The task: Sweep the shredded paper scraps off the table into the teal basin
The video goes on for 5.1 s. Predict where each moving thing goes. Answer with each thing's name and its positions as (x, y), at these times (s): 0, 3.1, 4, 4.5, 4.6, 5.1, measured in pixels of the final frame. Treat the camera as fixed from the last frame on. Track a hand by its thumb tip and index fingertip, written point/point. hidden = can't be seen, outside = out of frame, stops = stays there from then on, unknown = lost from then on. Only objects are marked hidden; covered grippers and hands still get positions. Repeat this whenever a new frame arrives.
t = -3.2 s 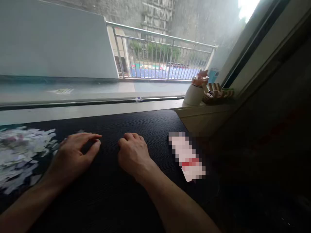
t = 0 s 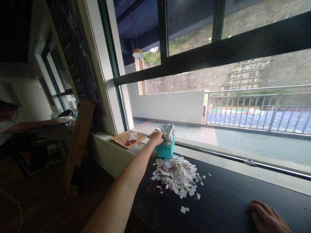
teal plastic basin: (165, 150) hidden outside outside outside outside
white cloth with black line pattern: (166, 133) outside outside outside outside outside

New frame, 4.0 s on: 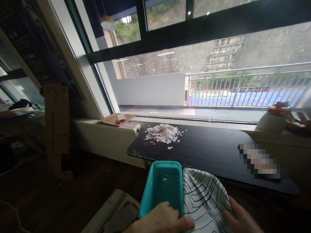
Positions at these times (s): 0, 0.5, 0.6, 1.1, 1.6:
left hand: outside/(192, 226) outside/(190, 222) outside/(190, 223) outside/(189, 226) (174, 224)/(189, 218)
right hand: (223, 210)/(216, 198) (221, 204)/(213, 196) (220, 206)/(213, 202) (216, 199)/(208, 197) (214, 195)/(211, 196)

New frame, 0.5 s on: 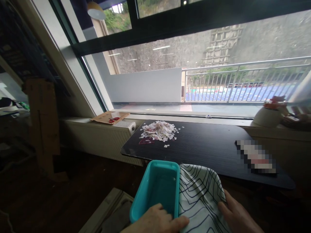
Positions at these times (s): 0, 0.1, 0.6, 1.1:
left hand: outside/(188, 224) outside/(188, 225) outside/(187, 231) (172, 228)/(187, 219)
right hand: (219, 202)/(211, 194) (218, 204)/(211, 200) (214, 198)/(206, 195) (212, 193)/(208, 194)

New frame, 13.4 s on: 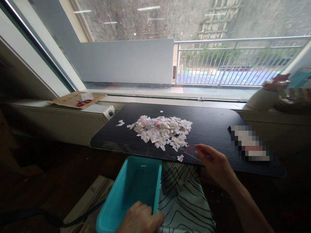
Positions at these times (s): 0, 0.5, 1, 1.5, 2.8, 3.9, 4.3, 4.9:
translucent pink plastic scraper: (192, 152) (187, 155) (184, 155) (189, 176) (188, 174) (186, 160) (188, 157) (183, 149)
left hand: outside/(156, 230) outside/(155, 230) (150, 227)/(152, 226) outside/(154, 231) (157, 230)/(158, 226) outside/(158, 229) outside/(158, 229) outside/(159, 232)
right hand: (197, 153)/(194, 148) (193, 156)/(190, 151) (190, 157)/(187, 152) (194, 180)/(193, 185) (195, 175)/(193, 179) (194, 164)/(192, 164) (195, 163)/(192, 160) (191, 152)/(188, 150)

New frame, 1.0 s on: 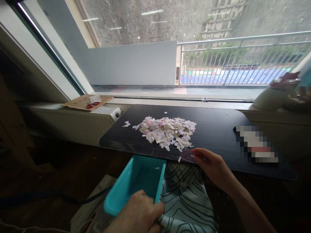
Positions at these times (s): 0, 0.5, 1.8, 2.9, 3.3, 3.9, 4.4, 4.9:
teal plastic basin: (140, 183) (142, 191) stops
translucent pink plastic scraper: (189, 155) (193, 176) (192, 174) (190, 160) (192, 157) (187, 149) (189, 150) (192, 152)
left hand: (156, 224)/(158, 223) outside/(160, 229) (163, 227)/(164, 224) outside/(164, 227) outside/(164, 227) (169, 231)/(164, 229) outside/(164, 229) outside/(164, 227)
right hand: (195, 157)/(192, 153) (199, 180)/(198, 186) (200, 175)/(198, 180) (198, 165)/(196, 164) (199, 163)/(196, 160) (195, 152)/(192, 150) (196, 151)/(192, 150) (199, 155)/(196, 153)

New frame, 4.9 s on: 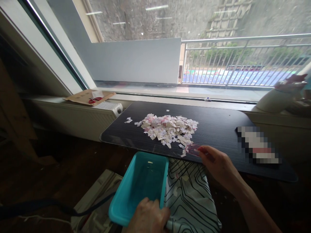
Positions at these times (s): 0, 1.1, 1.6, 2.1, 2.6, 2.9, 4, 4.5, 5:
teal plastic basin: (142, 186) (142, 186) (142, 186) (142, 186) (141, 186) (142, 186) (143, 185) (157, 183) (163, 185)
white cloth with black line pattern: (190, 194) (190, 195) (189, 195) (190, 195) (190, 196) (190, 196) (191, 195) (203, 197) (209, 200)
left hand: (163, 230)/(164, 221) (162, 230)/(164, 222) (161, 226)/(163, 222) (160, 229)/(163, 223) (158, 230)/(163, 224) (160, 230)/(164, 224) (164, 227)/(166, 222) outside/(180, 227) (194, 230)/(189, 223)
right hand: (200, 153)/(197, 151) (203, 153)/(201, 151) (202, 150)/(200, 148) (204, 155)/(202, 153) (203, 158)/(202, 155) (203, 160)/(201, 157) (205, 153)/(201, 151) (203, 153)/(199, 151) (197, 156)/(192, 155)

